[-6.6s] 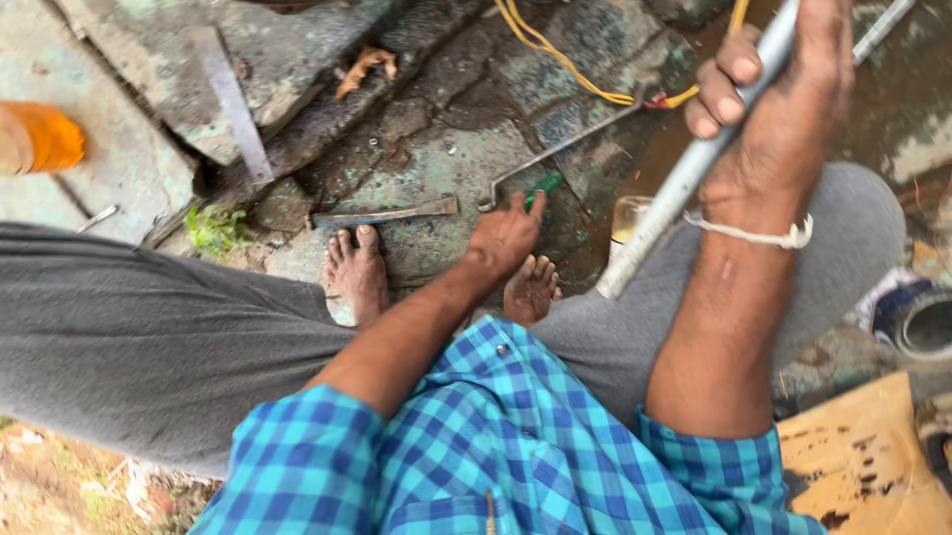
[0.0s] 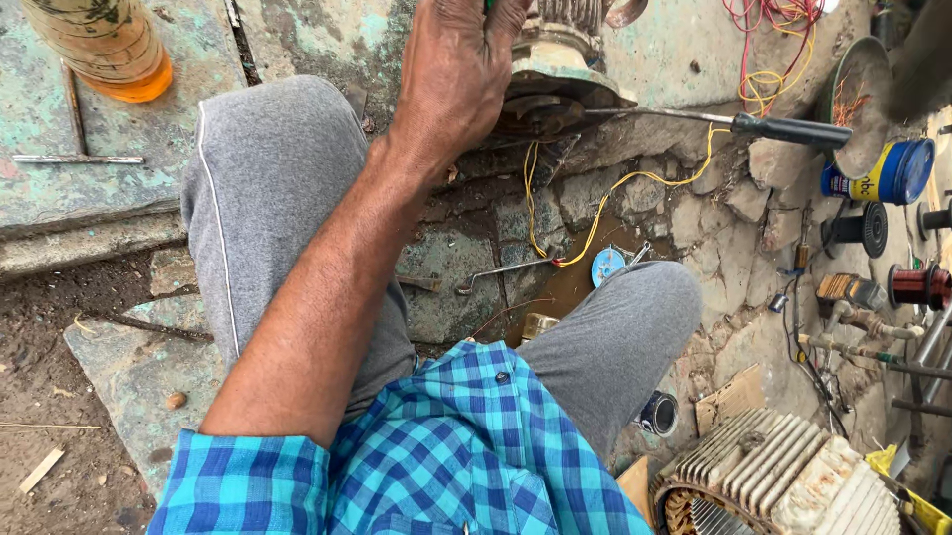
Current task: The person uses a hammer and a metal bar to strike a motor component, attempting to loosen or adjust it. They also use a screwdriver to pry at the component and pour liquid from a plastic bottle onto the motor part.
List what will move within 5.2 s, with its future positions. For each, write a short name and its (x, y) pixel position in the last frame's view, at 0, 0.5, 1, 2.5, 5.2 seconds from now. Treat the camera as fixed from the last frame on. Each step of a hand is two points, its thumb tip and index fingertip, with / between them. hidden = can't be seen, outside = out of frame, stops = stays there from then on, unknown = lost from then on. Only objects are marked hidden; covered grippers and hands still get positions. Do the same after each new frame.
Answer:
hammer with grey metal handle: hidden hidden hidden (735, 244) (701, 243)
green-handled screwdriver with yellow shaft: (488, 9) (493, 33) (505, 68) (517, 62) (517, 62)
left hand: outside (499, 2)/outside (413, 13)/(393, 19) (679, 136)/(662, 115) (675, 97)/(665, 82)

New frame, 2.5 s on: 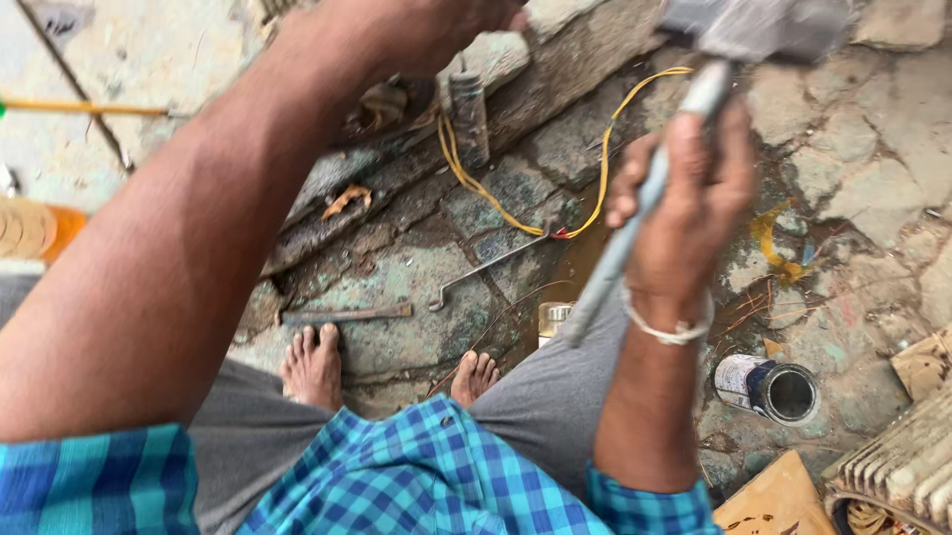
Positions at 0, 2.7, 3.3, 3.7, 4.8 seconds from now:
hammer with grey metal handle: (677, 141) (631, 160) (499, 243) (458, 217) (507, 226)
green-handled screwdriver with yellow shaft: (67, 107) (67, 107) (38, 96) (157, 41) outside
left hand: (516, 22)/(494, 4) outside (24, 69)/outside outside outside
right hand: (697, 123)/(686, 102) (647, 116)/(638, 91) (507, 194)/(497, 191) (450, 184)/(450, 165) (495, 205)/(499, 200)

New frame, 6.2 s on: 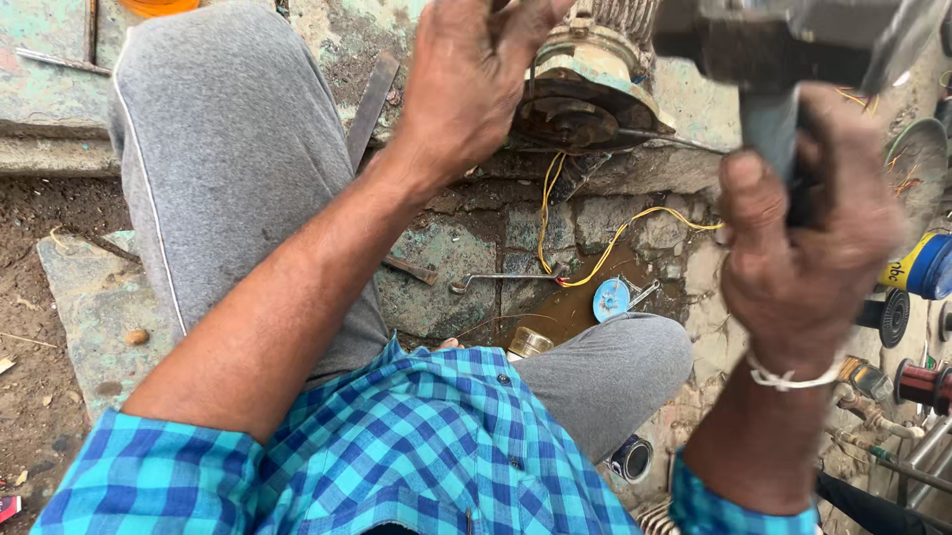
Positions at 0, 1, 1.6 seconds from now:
hammer with grey metal handle: (773, 134) (804, 21) outside
green-handled screwdriver with yellow shaft: (531, 52) (480, 46) (447, 25)
left hand: (572, 5)/outside (482, 12)/outside (455, 1)/outside
right hand: (749, 166)/(779, 118) (727, 79)/outside (717, 27)/outside

